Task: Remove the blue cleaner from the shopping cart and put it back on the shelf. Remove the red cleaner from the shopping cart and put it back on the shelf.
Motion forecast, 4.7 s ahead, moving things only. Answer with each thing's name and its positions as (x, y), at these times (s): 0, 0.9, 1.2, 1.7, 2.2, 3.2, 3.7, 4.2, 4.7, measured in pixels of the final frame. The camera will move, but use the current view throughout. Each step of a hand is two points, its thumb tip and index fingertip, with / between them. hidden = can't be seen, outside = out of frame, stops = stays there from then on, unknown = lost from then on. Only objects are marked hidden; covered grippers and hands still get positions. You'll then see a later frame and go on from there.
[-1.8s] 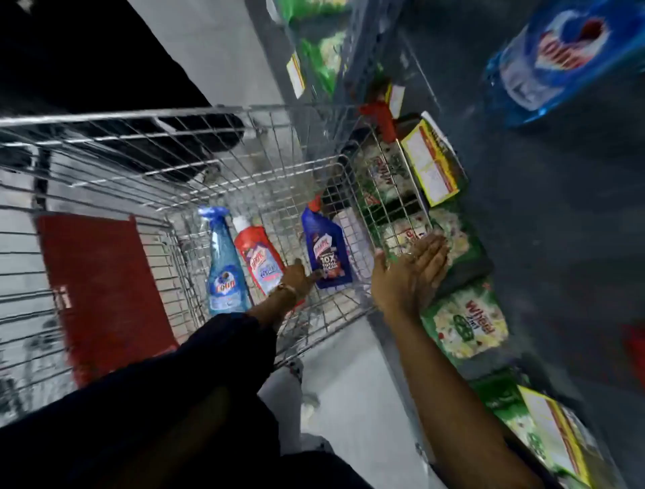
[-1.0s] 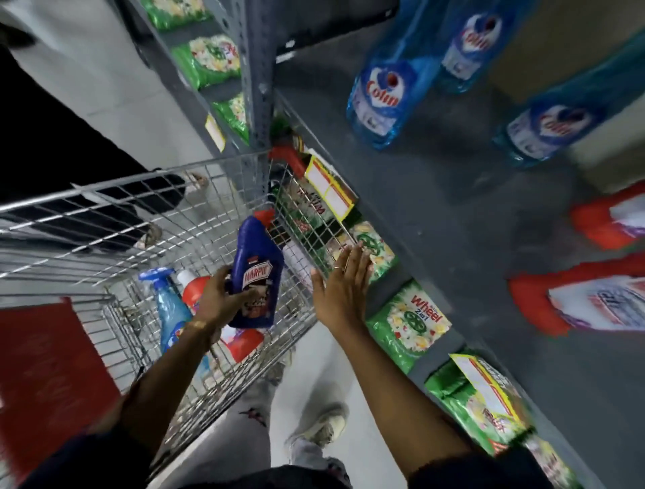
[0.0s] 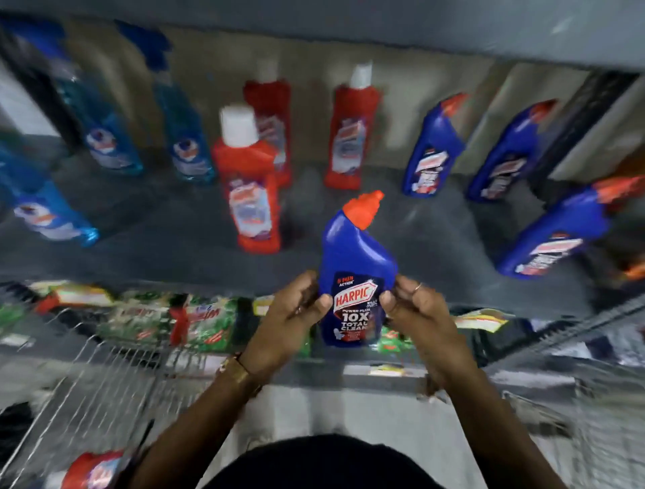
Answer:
dark blue Harpic toilet cleaner bottle: (356, 277) (459, 217) (460, 224) stops
red Harpic bathroom cleaner bottle: (91, 472) (91, 472) (91, 472) (91, 472) (91, 472) (34, 447) (110, 380) (264, 333) (364, 210)
left hand: (329, 296)/(337, 278) (439, 228)/(438, 219) (447, 233)/(433, 222) (354, 264)/(351, 238) (78, 477)/(88, 484) (51, 451)/(52, 448) (83, 398)/(127, 382) (246, 339)/(267, 333) (349, 214)/(351, 216)
right hand: (382, 295)/(369, 276) (471, 233)/(474, 212) (474, 240)/(474, 220) (425, 279)/(425, 261) (104, 422)/(112, 412) (87, 423)/(101, 409) (154, 368)/(146, 368) (297, 333)/(283, 333) (377, 231)/(364, 220)

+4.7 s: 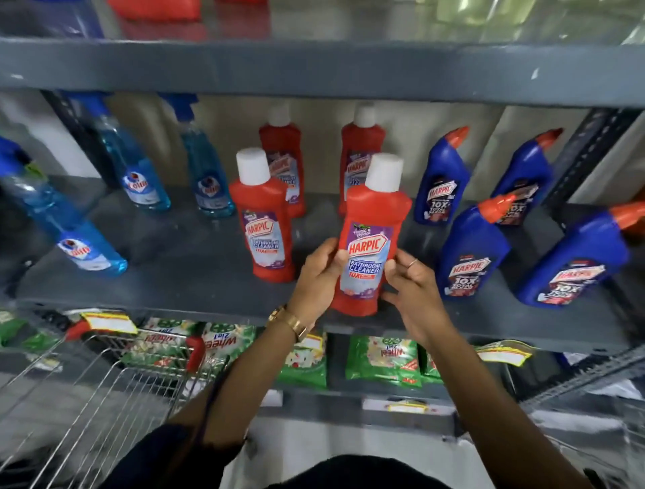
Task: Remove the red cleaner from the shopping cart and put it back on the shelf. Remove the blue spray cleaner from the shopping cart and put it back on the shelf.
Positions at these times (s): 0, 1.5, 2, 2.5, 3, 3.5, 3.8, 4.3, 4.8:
blue Colin spray bottle: outside outside outside outside (32, 452) (142, 366) (182, 347) (167, 247) (176, 211)
left hand: (355, 245)/(359, 247) (115, 396)/(120, 387) outside outside (31, 480)/(13, 475) (100, 406)/(118, 389) (141, 373)/(171, 365) (135, 272)/(154, 261) (150, 232)/(155, 216)
right hand: (385, 262)/(372, 251) (163, 405)/(167, 399) (98, 478)/(109, 471) (94, 479)/(110, 474) (58, 457)/(63, 439) (151, 376)/(143, 383) (200, 356)/(192, 360) (184, 274)/(178, 264) (191, 237)/(198, 225)

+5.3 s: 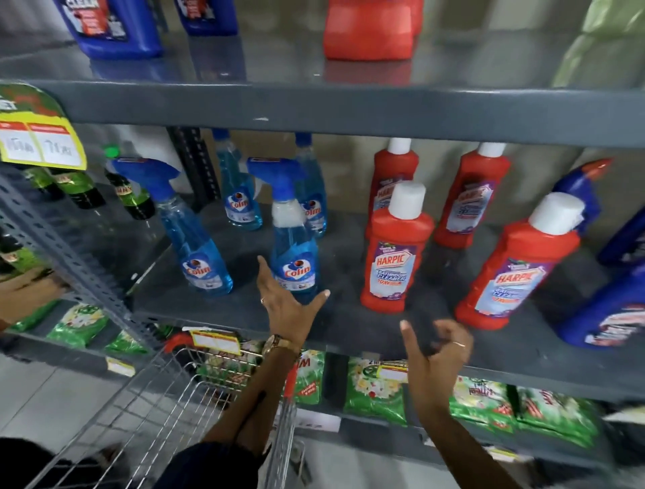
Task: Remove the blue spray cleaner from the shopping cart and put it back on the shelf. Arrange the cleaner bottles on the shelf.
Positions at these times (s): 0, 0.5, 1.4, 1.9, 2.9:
dark blue Harpic toilet cleaner bottle: (610, 308) (610, 308) (610, 308) (618, 298) (604, 289)
left hand: (330, 292)/(263, 258) (323, 291)/(263, 258) (365, 313)/(300, 285) (431, 299)/(356, 269) (417, 301)/(364, 271)
right hand: (406, 323)/(432, 320) (451, 306)/(512, 292) (464, 304)/(532, 300) (557, 323)/(643, 308) (560, 322)/(640, 302)

